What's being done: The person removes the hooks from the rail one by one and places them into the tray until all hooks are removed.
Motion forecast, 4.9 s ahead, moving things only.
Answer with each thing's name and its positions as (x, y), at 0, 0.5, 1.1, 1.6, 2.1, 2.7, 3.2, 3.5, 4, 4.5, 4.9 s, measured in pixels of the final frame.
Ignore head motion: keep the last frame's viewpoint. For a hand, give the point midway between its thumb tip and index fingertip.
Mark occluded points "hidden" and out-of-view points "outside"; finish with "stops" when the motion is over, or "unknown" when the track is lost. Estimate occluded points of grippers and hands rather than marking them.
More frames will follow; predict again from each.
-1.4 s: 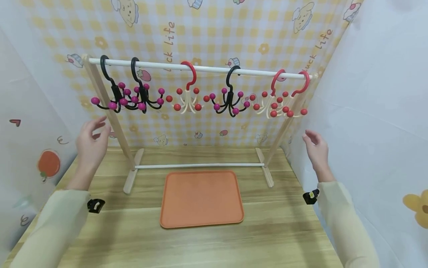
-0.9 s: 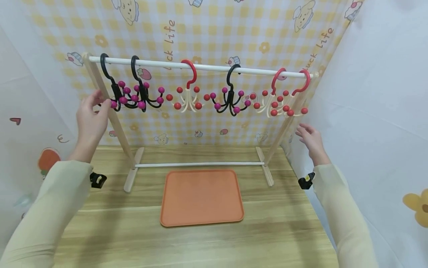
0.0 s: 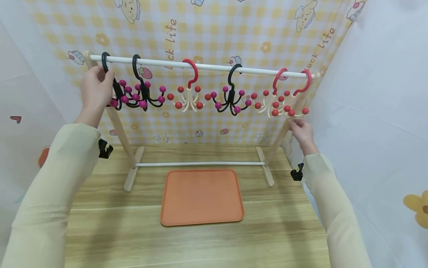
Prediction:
black hook with magenta balls: (118, 90) (117, 90) (109, 84) (112, 103) (133, 129) (154, 149) (167, 158) (173, 162) (180, 173) (179, 179) (179, 180)
left hand: (105, 66) (105, 62) (95, 55) (102, 78) (126, 112) (149, 137) (162, 148) (168, 154) (177, 166) (177, 173) (178, 175)

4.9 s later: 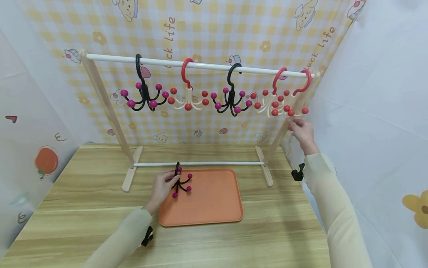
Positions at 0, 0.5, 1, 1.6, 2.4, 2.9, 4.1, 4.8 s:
black hook with magenta balls: (144, 92) (144, 92) (144, 92) (144, 92) (146, 91) (145, 91) (136, 86) (147, 114)
left hand: (176, 176) (167, 161) (152, 135) (135, 94) (132, 65) (133, 65) (127, 54) (140, 90)

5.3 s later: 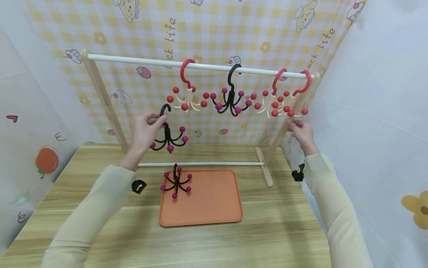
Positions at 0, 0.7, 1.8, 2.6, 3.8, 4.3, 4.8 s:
black hook with magenta balls: (167, 134) (191, 152) (199, 173) (199, 180) stops
left hand: (162, 116) (189, 141) (199, 165) (198, 176) (191, 157) (152, 114) (99, 87)

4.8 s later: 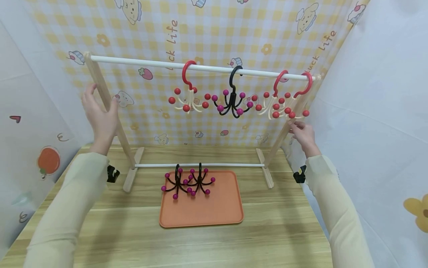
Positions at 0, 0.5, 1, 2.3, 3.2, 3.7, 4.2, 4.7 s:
left hand: (102, 89) (106, 101) (106, 108) stops
right hand: (290, 121) (289, 122) (286, 132) (228, 100) (187, 81) (179, 78) (194, 73) (195, 83)

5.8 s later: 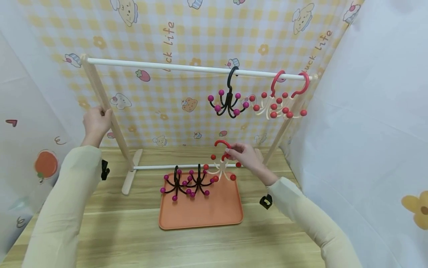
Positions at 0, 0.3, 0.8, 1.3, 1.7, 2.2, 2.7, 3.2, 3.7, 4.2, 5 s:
red and cream hook with red balls: (222, 165) (227, 173) (226, 181) stops
black hook with magenta balls: (229, 99) (229, 99) (229, 99) (229, 99) (229, 99) (229, 99) (229, 99) (229, 99) (229, 95) (217, 106) (195, 171)
right hand: (224, 150) (228, 163) (226, 174) (224, 176) (227, 169) (247, 123) (233, 85) (227, 79) (230, 78) (220, 89) (195, 162)

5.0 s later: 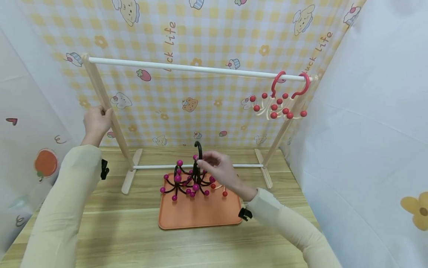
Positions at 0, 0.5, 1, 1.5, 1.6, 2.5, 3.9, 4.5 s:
black hook with magenta balls: (196, 170) (185, 196) (178, 208) stops
right hand: (195, 162) (182, 193) (173, 207) (171, 208) (171, 208) (185, 190) (238, 130) (253, 113)

